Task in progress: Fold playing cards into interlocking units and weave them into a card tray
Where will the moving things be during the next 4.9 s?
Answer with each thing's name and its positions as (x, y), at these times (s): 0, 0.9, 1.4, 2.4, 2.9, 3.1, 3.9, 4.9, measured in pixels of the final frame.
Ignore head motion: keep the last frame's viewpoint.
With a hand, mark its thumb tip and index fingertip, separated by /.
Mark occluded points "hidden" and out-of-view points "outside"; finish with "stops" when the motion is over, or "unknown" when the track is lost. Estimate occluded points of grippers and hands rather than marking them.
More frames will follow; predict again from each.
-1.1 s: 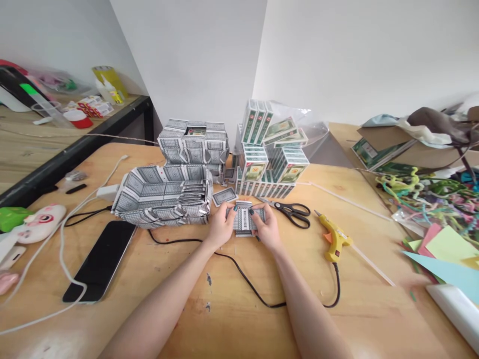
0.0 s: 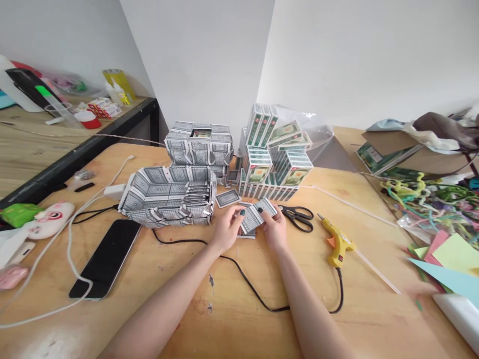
strip of folded interlocked playing cards: (256, 215) (251, 221) (254, 221) (264, 212) (272, 216) stops
single patterned playing card: (228, 198) (228, 198) (230, 195) (239, 210) (248, 236) (250, 242) (253, 239) (256, 237)
left hand: (242, 215)/(245, 211) (232, 210)/(238, 198) (230, 203)/(232, 199) (239, 211)/(238, 212) (253, 235)/(251, 236) (255, 238)/(254, 240) (256, 236)/(256, 239) (259, 237)/(255, 243)
right hand: (264, 211)/(266, 203) (259, 213)/(259, 205) (262, 211)/(259, 206) (270, 208)/(269, 208) (275, 206)/(270, 202) (283, 205)/(272, 203) stops

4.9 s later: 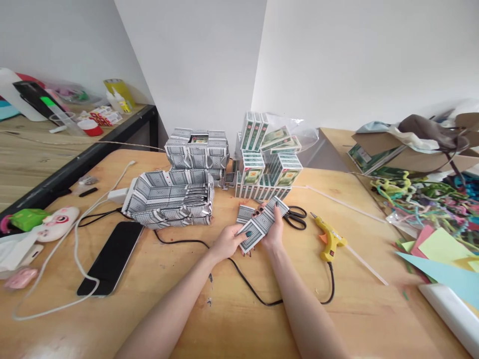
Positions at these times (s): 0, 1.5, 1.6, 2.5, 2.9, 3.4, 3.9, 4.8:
strip of folded interlocked playing cards: (268, 214) (263, 216) (263, 215) (262, 218) (261, 215) (253, 211) (248, 225) (249, 223)
single patterned playing card: (251, 234) (248, 233) (248, 232) (247, 234) (247, 232) (232, 214) (227, 219) (230, 213)
left hand: (254, 234)/(251, 240) (252, 232)/(251, 237) (252, 231)/(251, 235) (251, 231)/(251, 237) (251, 229)/(251, 230) (231, 212)/(232, 213) (228, 212)/(227, 218) (228, 212)/(231, 209)

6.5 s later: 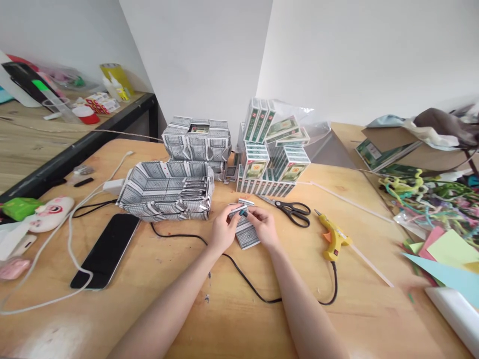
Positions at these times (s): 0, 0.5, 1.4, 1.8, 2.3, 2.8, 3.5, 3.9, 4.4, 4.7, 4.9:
strip of folded interlocked playing cards: (246, 230) (246, 230) (244, 233) (247, 237) (243, 239) (242, 240) (243, 239) (244, 239) (241, 221) (243, 224) (243, 228)
left hand: (240, 214)/(243, 206) (240, 212)/(242, 207) (239, 215)/(242, 214) (241, 215)/(241, 219) (238, 215)/(235, 225) (239, 216)/(236, 226) (240, 214)/(239, 223) (241, 216)/(232, 226) (229, 205)/(235, 207) (232, 207)/(235, 202) (234, 210)/(237, 206)
right hand: (247, 214)/(243, 211) (247, 214)/(244, 212) (250, 212)/(247, 212) (249, 209)/(250, 218) (245, 214)/(247, 220) (244, 215)/(246, 223) (248, 214)/(249, 222) (246, 213)/(248, 225) (244, 215)/(249, 205) (246, 215)/(250, 203) (263, 206)/(268, 198)

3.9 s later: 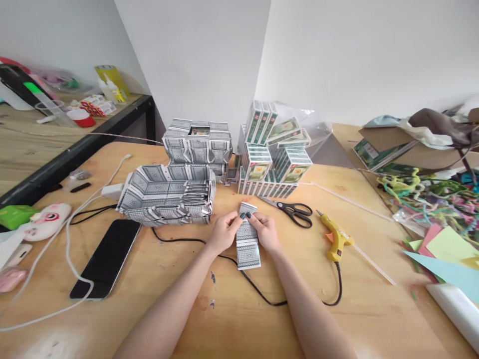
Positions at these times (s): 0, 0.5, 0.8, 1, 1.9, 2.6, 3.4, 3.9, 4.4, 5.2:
strip of folded interlocked playing cards: (248, 242) (245, 223) (246, 226) (246, 230) (246, 230) (244, 230) stops
green and white playing card box: (296, 138) (296, 138) (296, 138) (296, 138) (313, 135) (272, 220) (255, 229) stops
left hand: (244, 218)/(235, 228) (232, 208)/(237, 210) (235, 210)/(238, 204) (237, 212)/(239, 208) (237, 213)/(240, 210) (239, 216)/(243, 208) (243, 223)/(245, 224) (240, 222)/(242, 224) (243, 220)/(244, 221) (241, 220)/(242, 220)
right hand: (249, 215)/(251, 227) (248, 218)/(252, 207) (250, 217)/(253, 205) (267, 208)/(271, 200) (303, 144)/(307, 127) (280, 208)/(265, 206) (259, 214)/(247, 216) stops

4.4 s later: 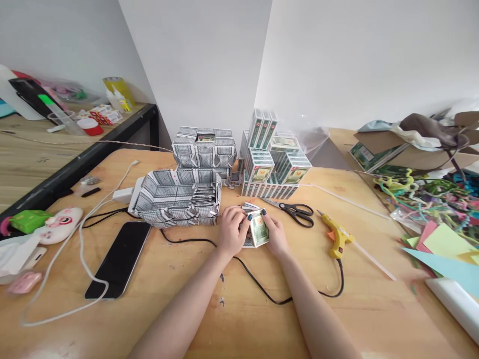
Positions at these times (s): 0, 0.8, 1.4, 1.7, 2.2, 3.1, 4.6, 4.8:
green and white playing card box: (259, 229) (258, 228) (265, 227) (266, 224) (260, 225) (259, 223) (272, 212) (270, 214)
left hand: (248, 220)/(249, 221) (247, 220)/(247, 220) (236, 213)/(237, 214) (244, 217)/(245, 217) (249, 220)/(249, 224) (244, 217)/(245, 221) (237, 209)/(239, 216) (235, 206)/(233, 215)
right hand: (263, 215)/(256, 217) (262, 214)/(255, 216) (267, 213)/(258, 211) (267, 213)/(265, 215) (262, 218)/(260, 211) (258, 226)/(260, 206) (275, 210)/(279, 205) (273, 212)/(276, 204)

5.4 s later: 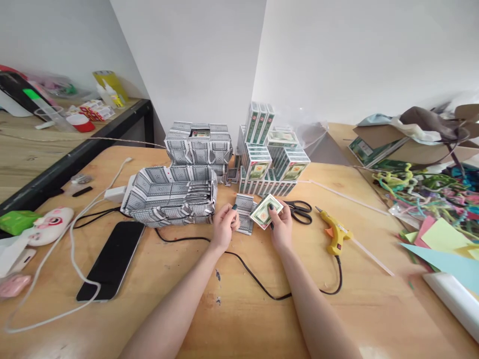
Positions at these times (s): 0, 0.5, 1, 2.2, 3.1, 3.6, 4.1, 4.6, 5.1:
green and white playing card box: (266, 211) (267, 209) (261, 213) (264, 226) (259, 221) (262, 219) (254, 220) (254, 220) (262, 226)
left hand: (237, 209)/(230, 220) (251, 220)/(249, 215) (253, 221)/(252, 226) (262, 234)/(257, 216) (255, 228)/(259, 219) (256, 229)/(256, 211) (248, 222)/(243, 210) (247, 216)/(246, 211) (248, 218)/(250, 209)
right hand: (272, 208)/(276, 204) (271, 209)/(274, 208) (267, 211)/(269, 207) (265, 208)/(255, 215) (263, 217)/(264, 217) (273, 213)/(264, 214) (264, 217)/(256, 214) (265, 221)/(261, 213) (276, 224)/(265, 217)

